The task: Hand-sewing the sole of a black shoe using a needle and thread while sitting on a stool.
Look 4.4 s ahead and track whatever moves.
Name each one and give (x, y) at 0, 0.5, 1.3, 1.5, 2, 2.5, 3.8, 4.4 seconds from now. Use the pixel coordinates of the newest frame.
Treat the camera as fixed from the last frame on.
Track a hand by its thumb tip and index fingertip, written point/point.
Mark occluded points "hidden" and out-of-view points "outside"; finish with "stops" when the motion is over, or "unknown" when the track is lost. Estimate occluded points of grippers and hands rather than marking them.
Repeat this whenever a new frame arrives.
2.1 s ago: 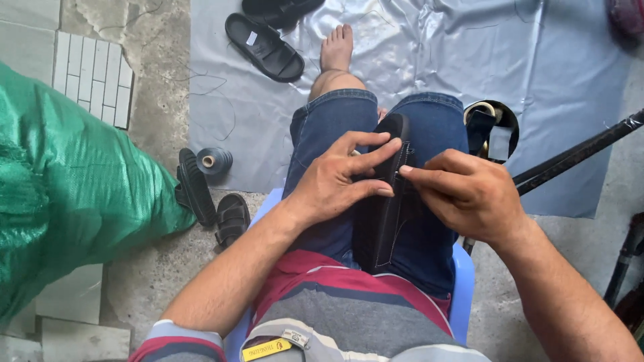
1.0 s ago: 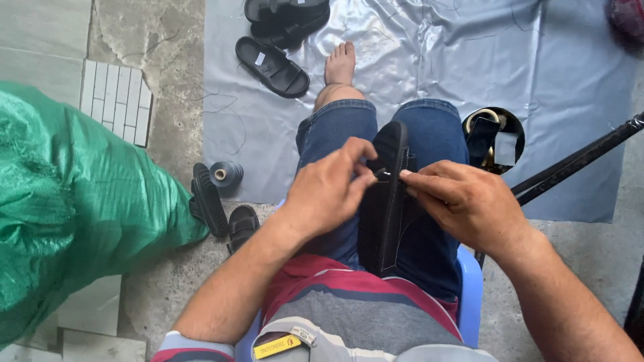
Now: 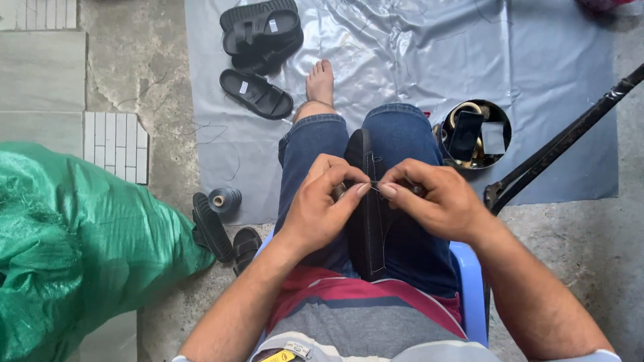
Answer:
black sandal with stitched sole: (368, 209) (368, 209) (368, 209) (363, 206) (363, 206) (364, 206) (357, 200) (367, 205)
sewing awl needle: hidden hidden hidden hidden (377, 177) (369, 176) (361, 172) (361, 174)
thin grey sewing thread: (374, 186) (377, 195) (371, 174) (370, 176) (346, 185) (375, 183) hidden (350, 179)
left hand: (366, 188)/(369, 183) (354, 209)/(360, 206) (348, 228)/(353, 188) (355, 206)/(354, 174) (277, 159)/(277, 164) (360, 196)/(356, 148) (351, 190)/(344, 152) (345, 178)/(344, 154)
right hand: (386, 192)/(379, 183) (423, 169)/(421, 166) (377, 176)/(375, 168) (378, 177)/(373, 172) (402, 185)/(384, 169) (402, 181)/(375, 173) (386, 181)/(373, 171) (385, 184)/(372, 174)

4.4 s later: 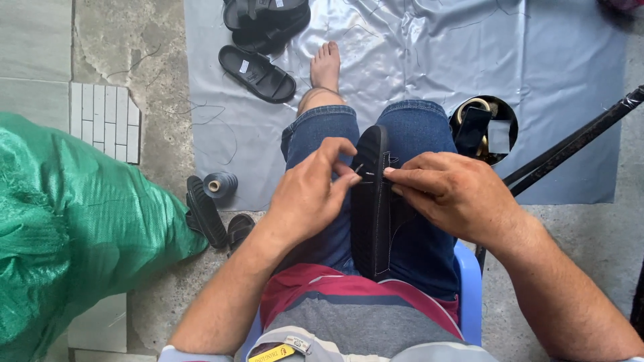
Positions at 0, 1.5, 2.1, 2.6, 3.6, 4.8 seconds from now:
sewing awl needle: (374, 175) hidden (553, 126) hidden hidden hidden
thin grey sewing thread: (363, 180) hidden (407, 176) (390, 190) (385, 171) (386, 188)
left hand: (358, 178)/(359, 153) (382, 185)/(388, 175) (366, 206)/(372, 201) (351, 201)/(361, 198) (360, 198)/(364, 164) (259, 170)/(272, 178)
right hand: (399, 187)/(386, 176) (395, 191)/(390, 192) (483, 143)/(484, 136) (398, 173)/(393, 168) (391, 173)/(390, 170) (473, 179)/(476, 161)

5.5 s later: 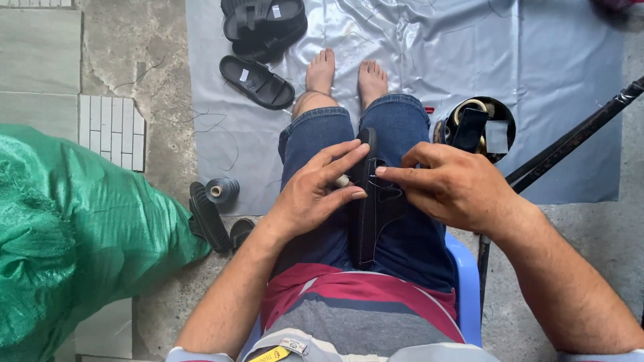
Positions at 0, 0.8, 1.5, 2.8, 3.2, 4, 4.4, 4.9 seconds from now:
sewing awl needle: (374, 176) (390, 172) (401, 167) hidden (428, 157) hidden hidden hidden
thin grey sewing thread: (382, 187) hidden hidden hidden (415, 171) (398, 182) (383, 170) (390, 162)
left hand: (360, 194)/(365, 150) (382, 189)/(383, 147) (397, 188)/(397, 144) (363, 179)/(395, 150) (399, 179)/(401, 162) (369, 197)/(381, 189) (352, 186)/(362, 175) (369, 193)/(373, 159)
right hand: (407, 186)/(379, 172) (417, 180)/(393, 166) (411, 169)/(402, 165) (427, 180)/(401, 155) (461, 183)/(432, 144) (456, 148)/(461, 145) (400, 168)/(400, 162) (399, 161)/(395, 155)

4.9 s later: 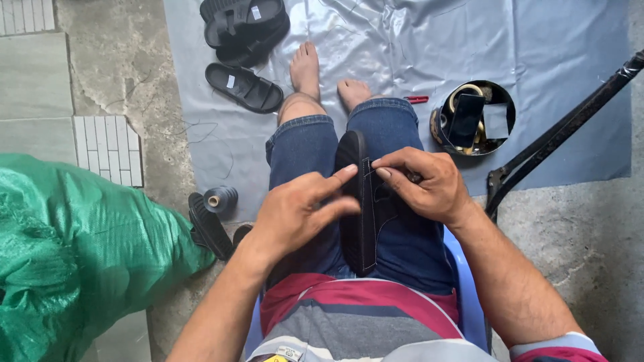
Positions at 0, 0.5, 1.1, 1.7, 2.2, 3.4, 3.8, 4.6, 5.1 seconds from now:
thin grey sewing thread: (370, 171) (364, 178) (375, 176) hidden hidden hidden (390, 167) (381, 172) (385, 177)
left hand: (348, 207)/(350, 171) (267, 156)/(274, 157) (356, 192)/(357, 146) (362, 189)/(361, 149) (364, 185)/(360, 143) (348, 181)/(352, 159) (357, 184)/(374, 151) (365, 184)/(369, 176) (355, 202)/(364, 196)
right hand: (379, 169)/(375, 164) (413, 180)/(390, 150) (409, 173)/(370, 166) (397, 181)/(373, 166) (391, 171)/(373, 165) (387, 181)/(372, 167) (436, 176)/(404, 147) (396, 167)/(389, 181) (440, 145)/(441, 136)

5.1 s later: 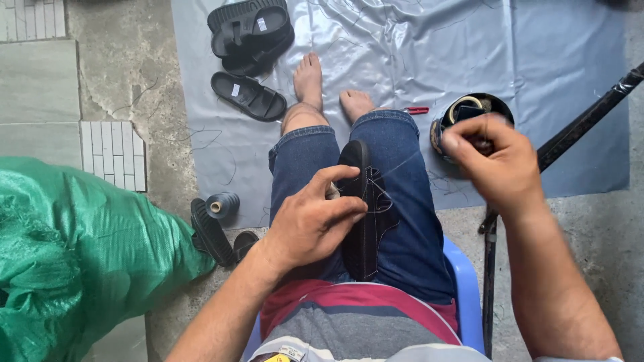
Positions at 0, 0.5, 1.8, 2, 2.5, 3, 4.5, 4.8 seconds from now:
thin grey sewing thread: (382, 187) (367, 176) (352, 180) (352, 180) (352, 180) hidden (355, 179) (364, 176)
left hand: (354, 210)/(362, 205) (334, 209)/(344, 208) (349, 191)/(351, 152) (357, 194)/(359, 152) (357, 193)/(359, 153) (362, 188)/(364, 153) (348, 182)/(347, 161) (347, 183)/(373, 155)
right hand: (436, 157)/(437, 148) (380, 174)/(378, 167) (404, 180)/(371, 168) (405, 178)/(372, 168) (405, 177)/(372, 169) (397, 174)/(373, 168) (386, 176)/(373, 169) (404, 183)/(379, 168)

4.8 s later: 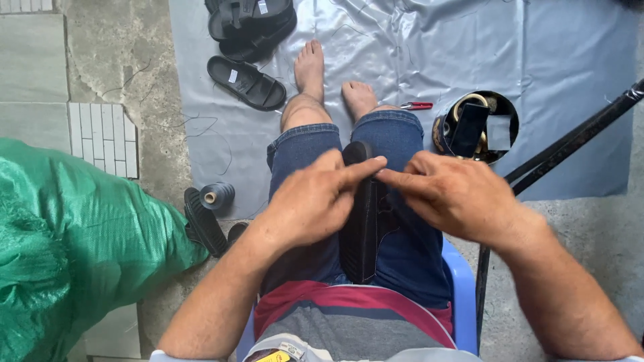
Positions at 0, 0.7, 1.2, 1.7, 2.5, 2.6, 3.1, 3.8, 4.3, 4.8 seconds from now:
black sandal with stitched sole: (361, 215) (366, 217) (366, 217) (366, 217) (357, 216) (355, 219) (349, 231) (346, 217) (346, 214) (358, 214)
sewing awl needle: hidden hidden hidden (443, 118) hidden hidden hidden hidden (363, 197) (383, 194)
thin grey sewing thread: (368, 181) (391, 175) (380, 189) (381, 185) (382, 179) (380, 181) (369, 190) (353, 202) hidden hidden
left hand: (350, 188)/(379, 160) (384, 181)/(388, 172) (370, 207)/(376, 200) (336, 239)/(354, 247) (362, 217)/(350, 165) (366, 223)/(351, 171) (352, 237)/(342, 203) (256, 197)/(256, 175) (343, 216)/(347, 177) (366, 210)/(372, 172)
right hand: (409, 190)/(384, 173) (402, 186)/(395, 154) (390, 197)/(389, 189) (416, 147)/(411, 149) (393, 186)/(394, 187) (382, 207)/(383, 204) (373, 224)/(370, 219) (435, 228)/(415, 193) (400, 199)/(366, 192) (414, 201)/(389, 188)

